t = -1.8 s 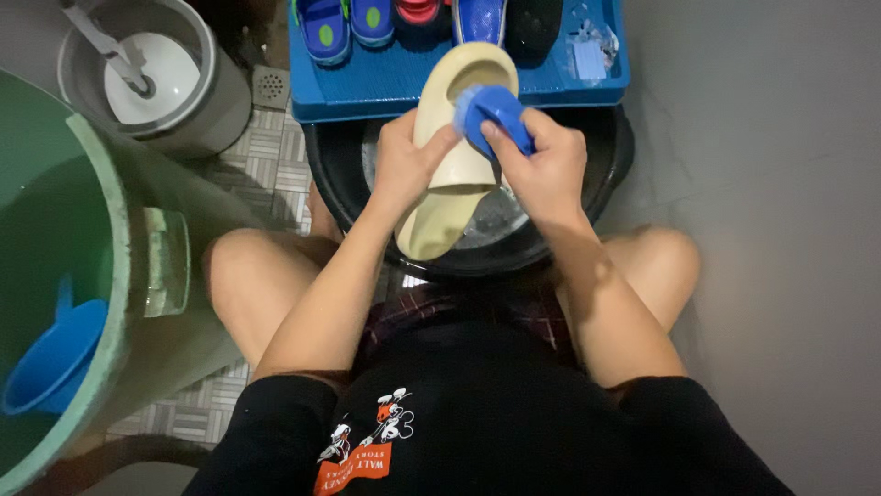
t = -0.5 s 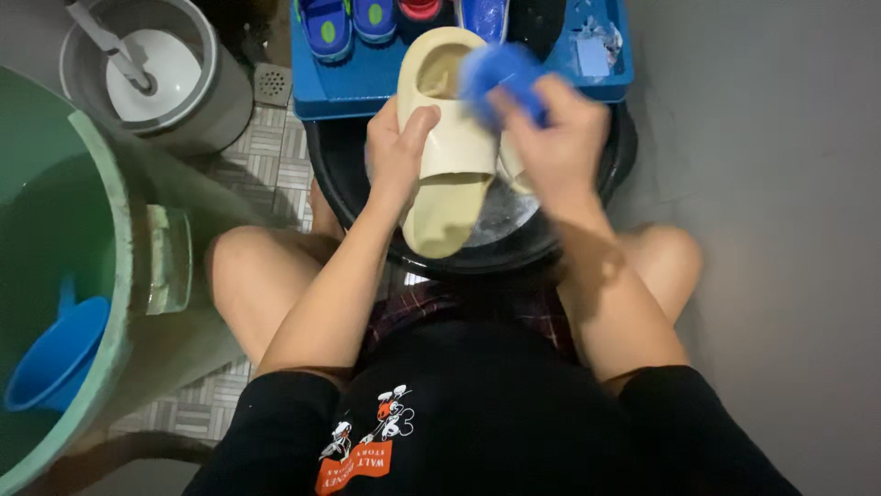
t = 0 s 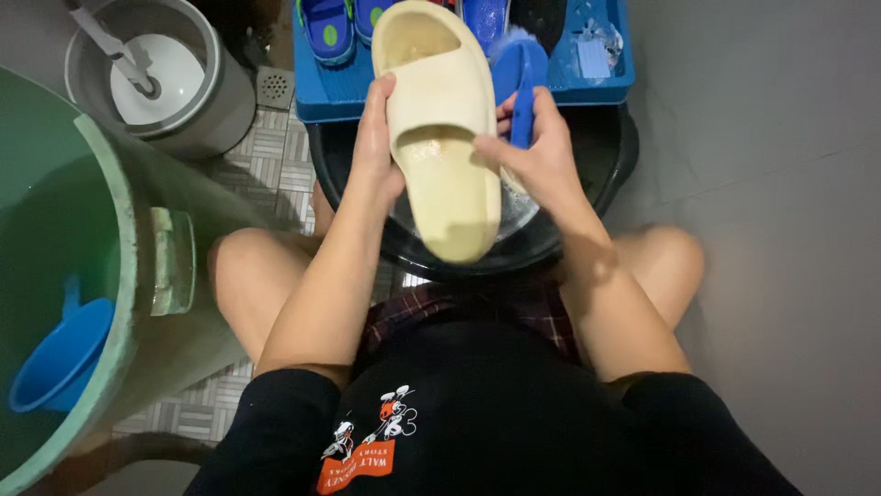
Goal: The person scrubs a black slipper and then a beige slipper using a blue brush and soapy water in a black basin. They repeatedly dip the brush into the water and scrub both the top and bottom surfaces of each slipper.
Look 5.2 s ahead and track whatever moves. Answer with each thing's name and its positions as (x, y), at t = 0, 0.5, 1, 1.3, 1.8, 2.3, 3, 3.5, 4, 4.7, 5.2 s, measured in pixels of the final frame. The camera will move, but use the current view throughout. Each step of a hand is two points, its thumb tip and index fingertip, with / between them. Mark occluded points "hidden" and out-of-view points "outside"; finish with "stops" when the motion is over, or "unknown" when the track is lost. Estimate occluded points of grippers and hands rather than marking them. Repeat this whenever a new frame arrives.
beige slipper: (440, 130) (457, 99) (427, 95) (444, 120) (453, 135) (435, 118) (438, 94) (438, 86) (448, 97) (435, 106) (445, 121)
blue scrub brush: (519, 85) (541, 69) (491, 139) (497, 97) (500, 79) (475, 115) (455, 136) (480, 143) (606, 56) (607, 37) (479, 15)
left hand: (388, 79)/(424, 74) (440, 109)/(443, 96) (404, 104)/(406, 93) (426, 125)/(425, 110) (432, 135)/(426, 119) (424, 122)/(416, 113) (423, 106)/(406, 85) (425, 102)/(416, 88) (432, 101)/(426, 90) (411, 95)/(436, 111) (411, 105)/(430, 122)
right hand: (486, 134)/(509, 110) (481, 121)/(517, 96) (487, 126)/(503, 135) (487, 100)/(503, 110) (484, 77)/(502, 85) (464, 130)/(483, 106) (444, 134)/(459, 133) (479, 137)/(488, 127) (615, 48)/(621, 30) (617, 16)/(618, 9) (486, 19)/outside

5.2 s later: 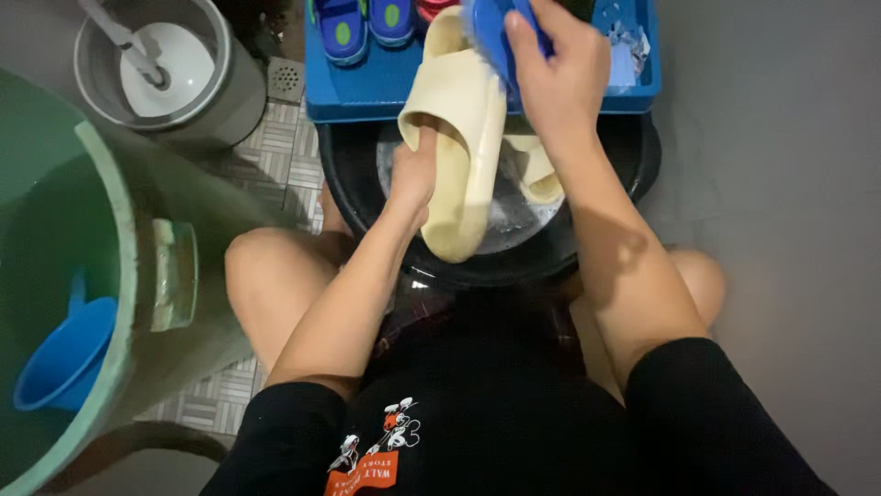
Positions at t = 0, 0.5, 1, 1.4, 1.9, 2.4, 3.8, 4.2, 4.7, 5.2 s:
beige slipper: (460, 135) (423, 88) (393, 69) (453, 112) (457, 112) (438, 86) (457, 94) (429, 91) (444, 103) (434, 95)
blue scrub brush: (501, 34) (471, 107) (461, 185) (504, 59) (498, 112) (476, 166) (490, 135) (475, 160) (481, 123) (475, 146)
left hand: (426, 119)/(445, 135) (388, 94)/(412, 107) (368, 74)/(404, 92) (427, 113)/(453, 131) (423, 112)/(438, 122) (427, 103)/(418, 88) (456, 110)/(463, 89) (418, 97)/(457, 94) (443, 119)/(468, 118) (424, 98)/(463, 95)
right hand: (508, 39)/(519, 10) (478, 107)/(489, 78) (472, 178)/(480, 151) (514, 25)/(529, 8) (507, 99)/(521, 72) (476, 163)/(487, 141) (472, 140)/(505, 83) (463, 164)/(465, 132) (459, 125)/(488, 90) (459, 137)/(463, 121)

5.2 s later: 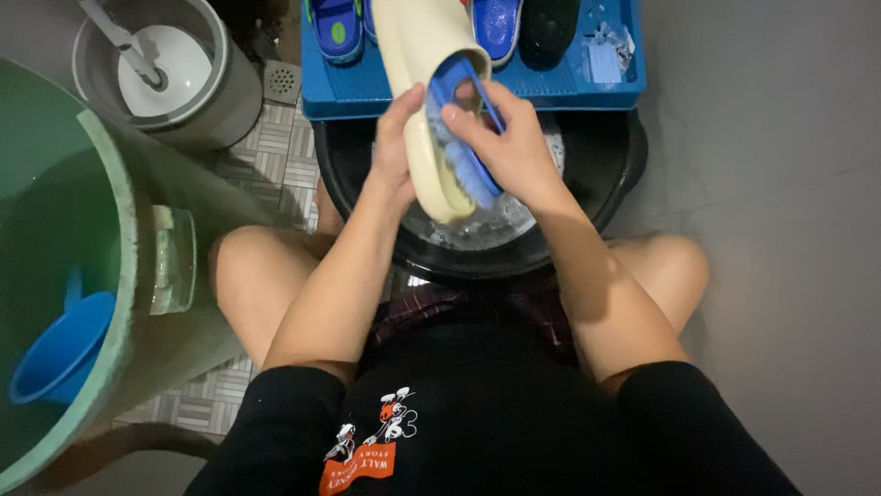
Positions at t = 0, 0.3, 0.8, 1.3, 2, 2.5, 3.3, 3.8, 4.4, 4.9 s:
beige slipper: (424, 80) (408, 77) (426, 77) (411, 90) (421, 98) (429, 94) (427, 97) (409, 97) (441, 121) (444, 154)
blue scrub brush: (464, 127) (449, 149) (461, 93) (464, 157) (454, 121) (463, 107) (460, 109) (473, 191) (504, 152) (523, 112)
left hand: (414, 82)/(452, 80) (381, 70)/(432, 70) (419, 88)/(443, 87) (369, 75)/(431, 69) (404, 101)/(443, 95) (418, 106)/(452, 100) (416, 106)/(454, 105) (367, 90)/(436, 85) (405, 95)/(433, 97) (447, 145)/(427, 133)
right hand: (448, 117)/(452, 102) (437, 163)/(454, 129) (442, 106)/(483, 54) (466, 198)/(488, 121) (439, 155)/(469, 84) (445, 125)/(482, 61) (444, 128)/(483, 68) (474, 209)/(465, 148) (506, 180)/(500, 107) (523, 145)/(536, 84)

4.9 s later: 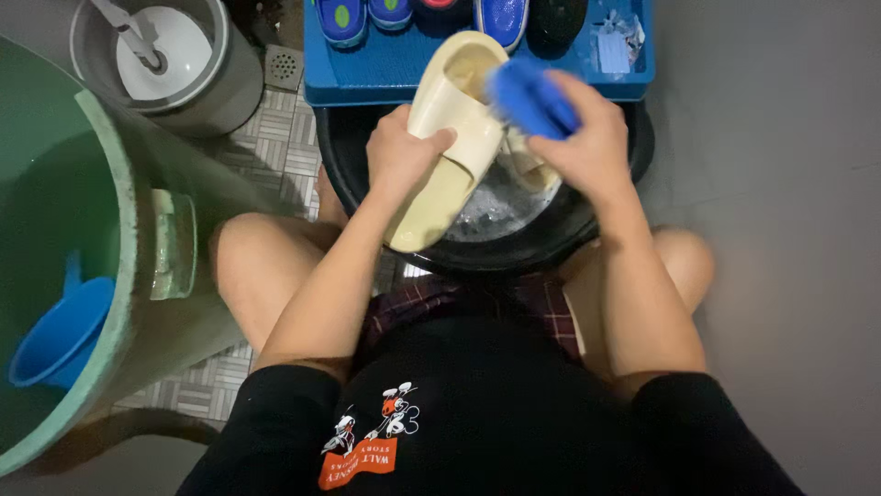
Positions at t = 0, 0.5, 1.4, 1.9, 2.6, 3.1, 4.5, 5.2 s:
beige slipper: (449, 143) (450, 146) (455, 143) (455, 134) (453, 125) (458, 138) (458, 137) (458, 118)
blue scrub brush: (531, 102) (520, 108) (524, 101) (521, 76) (512, 57) (510, 80) (514, 80) (572, 67)
left hand: (452, 135)/(432, 122) (453, 138)/(430, 119) (454, 136)/(434, 120) (458, 130)/(444, 111) (457, 116)/(437, 101) (465, 131)/(444, 114) (468, 132)/(448, 116) (453, 118)/(430, 99)
right hand: (530, 135)/(545, 73) (529, 134)/(513, 89) (526, 134)/(524, 85) (525, 124)/(524, 57) (515, 103)/(523, 33) (521, 118)/(523, 52) (511, 123)/(519, 55) (547, 113)/(573, 51)

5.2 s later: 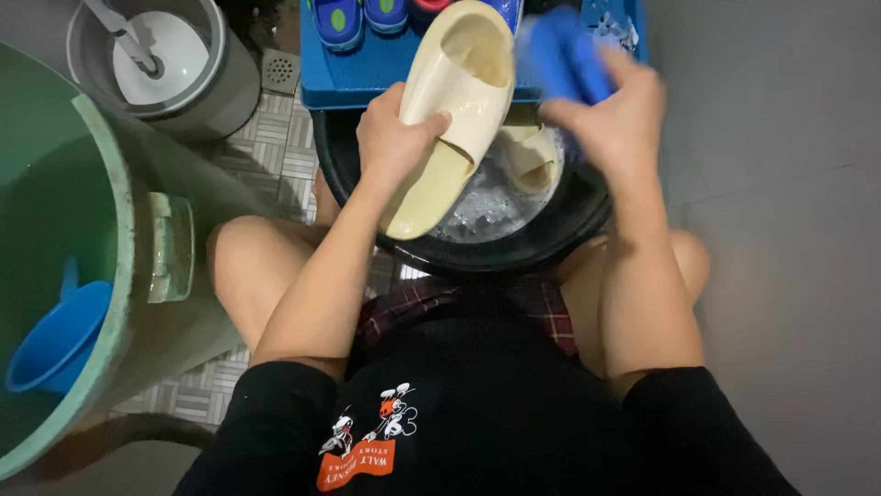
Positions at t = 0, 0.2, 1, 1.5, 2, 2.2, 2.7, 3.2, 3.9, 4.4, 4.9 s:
beige slipper: (453, 120) (452, 127) (449, 143) (448, 164) (440, 153) (447, 150) (439, 143) (428, 85) (446, 82) (440, 78) (426, 88)
blue scrub brush: (564, 69) (510, 77) (535, 104) (534, 125) (531, 116) (514, 84) (519, 100) (486, 153) (484, 124) (479, 121) (469, 125)
left hand: (448, 120)/(425, 102) (453, 124)/(433, 105) (461, 136)/(435, 123) (460, 160)/(433, 134) (439, 143)/(435, 122) (450, 140)/(444, 120) (425, 129)/(430, 107) (407, 87)/(394, 71) (410, 81)/(453, 66) (436, 98)/(439, 55) (415, 80)/(451, 76)
right hand: (541, 114)/(566, 53) (521, 114)/(525, 51) (547, 141)/(530, 82) (549, 164)/(536, 108) (552, 146)/(520, 97) (529, 122)/(509, 69) (546, 130)/(522, 89) (487, 183)/(494, 119) (461, 145)/(485, 91) (457, 97)/(468, 87) (447, 143)/(465, 98)

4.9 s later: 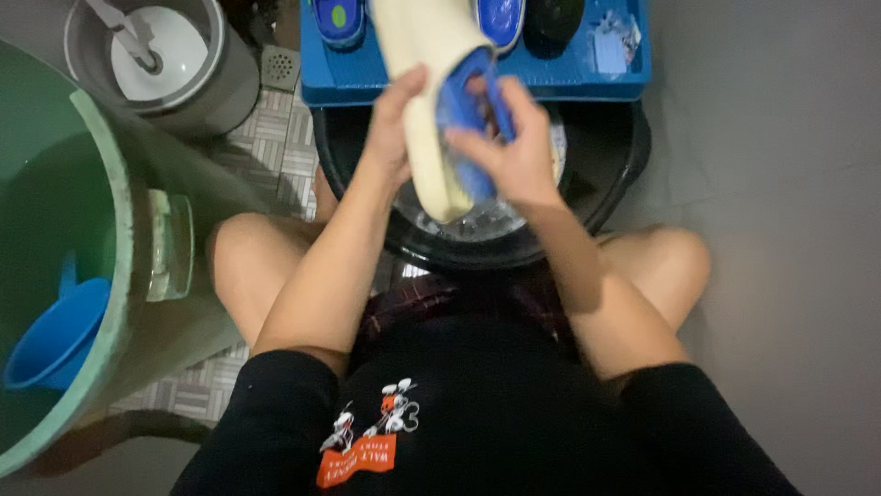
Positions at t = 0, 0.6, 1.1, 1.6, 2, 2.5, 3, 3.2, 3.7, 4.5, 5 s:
beige slipper: (432, 83) (396, 76) (394, 89) (420, 98) (444, 91) (410, 86) (430, 95) (448, 85) (446, 91) (445, 163) (444, 183)
blue scrub brush: (475, 121) (444, 151) (490, 161) (556, 112) (479, 94) (459, 187) (471, 121) (488, 135) (477, 135) (524, 129) (499, 180)
left hand: (421, 75)/(457, 72) (380, 73)/(407, 63) (340, 67)/(416, 50) (361, 66)/(446, 56) (416, 88)/(456, 82) (353, 58)/(431, 51) (416, 101)/(439, 87) (451, 132)/(415, 57) (424, 90)/(381, 37) (447, 153)/(455, 95) (446, 182)/(443, 154)
right hand: (452, 139)/(472, 94) (431, 169)/(445, 130) (490, 180)/(479, 148) (556, 127)/(551, 85) (454, 115)/(492, 47) (443, 216)/(452, 152) (449, 139)/(479, 89) (460, 151)/(496, 100) (458, 173)/(484, 115) (511, 158)/(530, 107) (492, 194)/(511, 177)

